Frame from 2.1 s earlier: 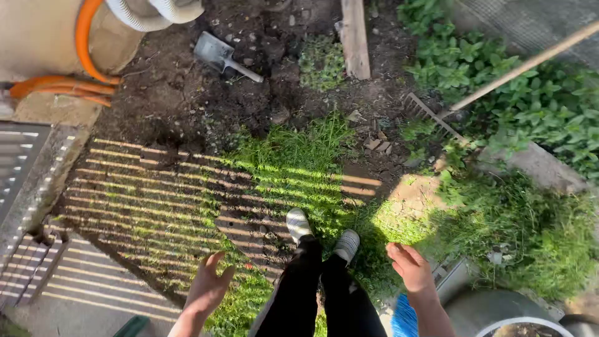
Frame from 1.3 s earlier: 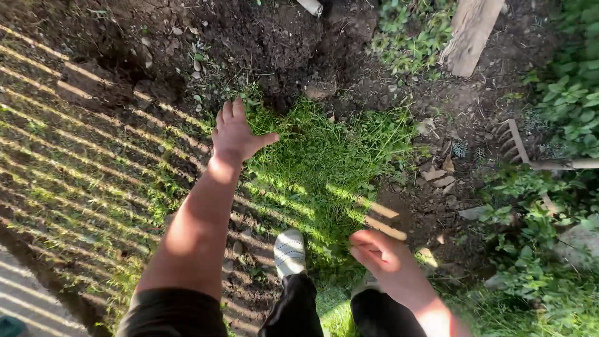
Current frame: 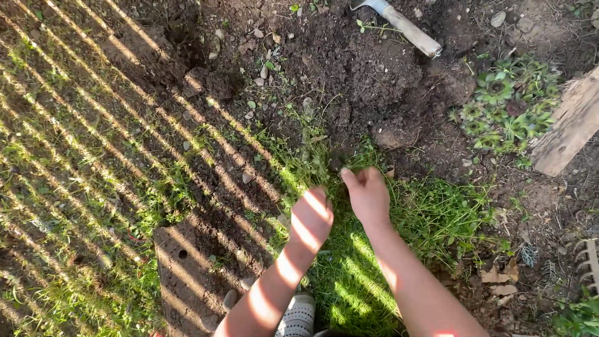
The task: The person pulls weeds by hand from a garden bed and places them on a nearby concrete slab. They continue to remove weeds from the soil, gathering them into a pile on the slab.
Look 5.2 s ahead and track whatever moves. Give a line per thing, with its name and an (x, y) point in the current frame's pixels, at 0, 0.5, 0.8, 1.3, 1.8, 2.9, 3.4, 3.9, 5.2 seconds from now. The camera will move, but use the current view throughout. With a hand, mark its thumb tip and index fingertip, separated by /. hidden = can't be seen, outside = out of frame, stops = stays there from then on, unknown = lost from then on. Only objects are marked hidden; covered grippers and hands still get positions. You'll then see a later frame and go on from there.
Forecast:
large bunch of green weeds: (337, 187) (340, 200) (342, 206) (370, 225) (388, 189) (357, 235) (377, 234) (389, 244) (402, 264)
left hand: (326, 202)/(325, 193) (348, 238)/(347, 232) (362, 251)/(341, 253) (307, 179)/(325, 152) (320, 164)/(325, 157) (329, 190)/(332, 187) (339, 235)/(330, 185) (326, 220)/(329, 220) (364, 257)/(369, 256)
right hand: (341, 175)/(349, 179) (331, 205)/(336, 212) (330, 214)/(344, 217) (372, 235)/(385, 224) (362, 196)/(388, 174) (355, 239)/(343, 226) (392, 236)/(389, 207) (350, 247)/(342, 232) (399, 300)/(377, 274)

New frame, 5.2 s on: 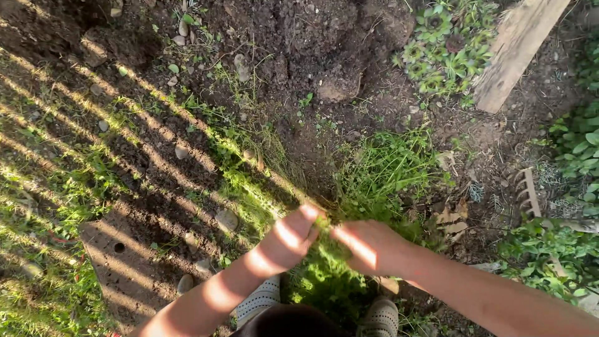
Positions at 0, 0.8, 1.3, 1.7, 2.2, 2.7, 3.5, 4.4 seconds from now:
large bunch of green weeds: (356, 225) (373, 230) (349, 245) (351, 255) (364, 267) (419, 178) (506, 228) outside
left hand: (314, 224)/(319, 223) (323, 209)/(329, 193) (332, 251)/(327, 194) (343, 249)/(343, 200) (368, 254)/(377, 209) (384, 189)/(409, 151) outside/(497, 175) unknown
right hand: (354, 260)/(332, 239) (355, 238)/(348, 201) (328, 243)/(344, 214) (341, 257)/(340, 219) (364, 269)/(354, 231) (398, 186)/(386, 156) (477, 277)/(469, 252) unknown

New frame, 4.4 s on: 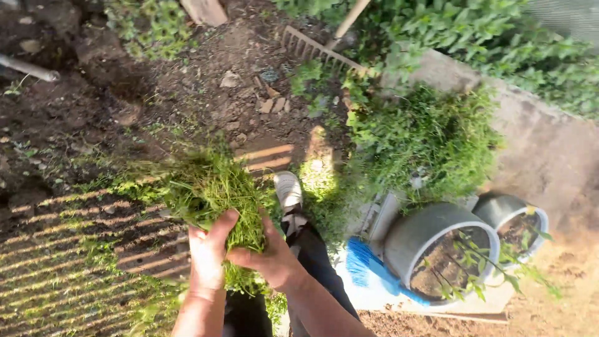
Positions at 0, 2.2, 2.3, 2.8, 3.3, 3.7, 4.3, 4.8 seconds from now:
right hand: (230, 252)/(261, 204) outside outside outside outside outside (252, 271)/(256, 260) (253, 204)/(265, 184)

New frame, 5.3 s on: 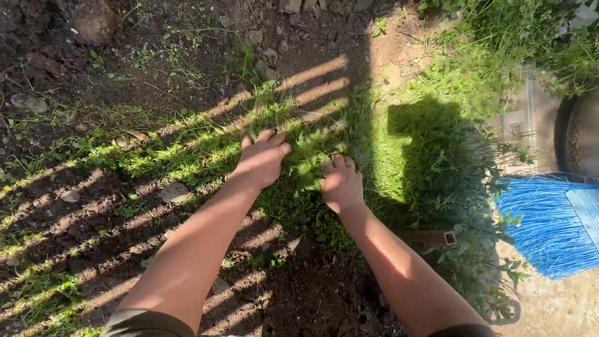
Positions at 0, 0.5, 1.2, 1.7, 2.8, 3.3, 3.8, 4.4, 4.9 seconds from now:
leafy clump of green weeds: (328, 161) (334, 172) (351, 161) (360, 169) (343, 178) (329, 175) (328, 180) (336, 193) (350, 206)
left hand: (276, 166)/(287, 151) (261, 191)/(280, 180) (324, 171)/(324, 189) (323, 185)/(319, 184) (331, 205)/(329, 197) (344, 210)/(341, 210) (302, 220)/(277, 181) (292, 224)/(273, 181) (278, 223)/(260, 182)
right hand: (325, 182)/(328, 167) (325, 153)/(346, 115) (334, 184)/(342, 168) (351, 159)/(367, 148) (344, 171)/(360, 172) (337, 176)/(340, 165) (331, 197)/(333, 190) (343, 217)/(345, 200) (378, 224)/(373, 213)

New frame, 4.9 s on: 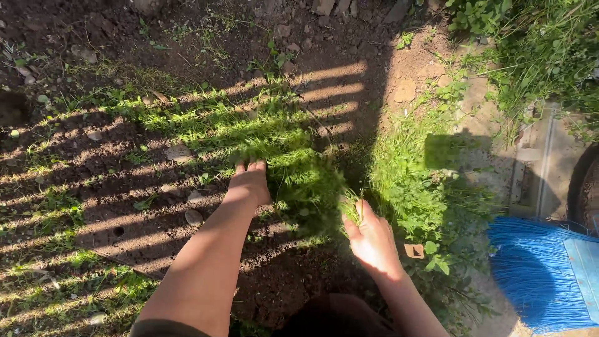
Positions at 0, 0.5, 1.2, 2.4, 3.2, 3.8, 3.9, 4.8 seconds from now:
leafy clump of green weeds: (332, 198) (380, 193) (398, 196) (360, 242) (353, 213) (343, 197) (342, 194) (308, 173)
left hand: (266, 202)/(260, 162) (275, 207)/(266, 165) (269, 168)/(265, 161) (279, 175)/(298, 165) (278, 163)/(283, 153) (277, 171)/(279, 162) (278, 175)/(279, 163) (291, 203)/(297, 189)
right hand: (350, 217)/(350, 208) (402, 205)/(407, 192) (436, 186)/(442, 191) (358, 229)/(357, 237) (366, 201)/(381, 220) (362, 196)/(370, 207) (356, 195)/(355, 206) (282, 175)/(297, 185)

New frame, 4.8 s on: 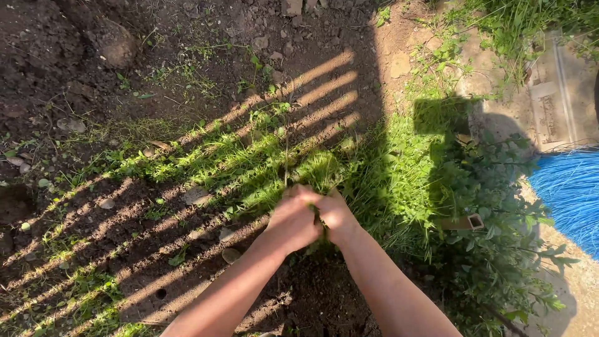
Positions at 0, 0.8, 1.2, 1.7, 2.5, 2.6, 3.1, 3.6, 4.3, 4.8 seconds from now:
leafy clump of green weeds: (328, 183) (337, 183) (337, 182) (334, 183) (330, 186) (328, 183) (325, 184) (325, 190) (363, 230) (363, 230)
piece of brown twine: (286, 159) (290, 148) (282, 133) (283, 137) (205, 180) (192, 216) (124, 300) (120, 248) hidden outside
left hand: (320, 219)/(321, 202) (296, 122)/(300, 134) (285, 125)/(294, 140) (268, 157)/(279, 172) (174, 199)/(192, 223) (162, 213)/(189, 228) outside/(38, 327) (135, 222)/(100, 263) unknown
right hand: (302, 193)/(319, 198) (339, 206)/(326, 196) (326, 201)/(336, 205) (324, 198)/(331, 207) (325, 200)/(328, 209) (324, 199)/(328, 207) (325, 196)/(332, 208) (321, 187)/(329, 193) (375, 98)/(339, 51) outside

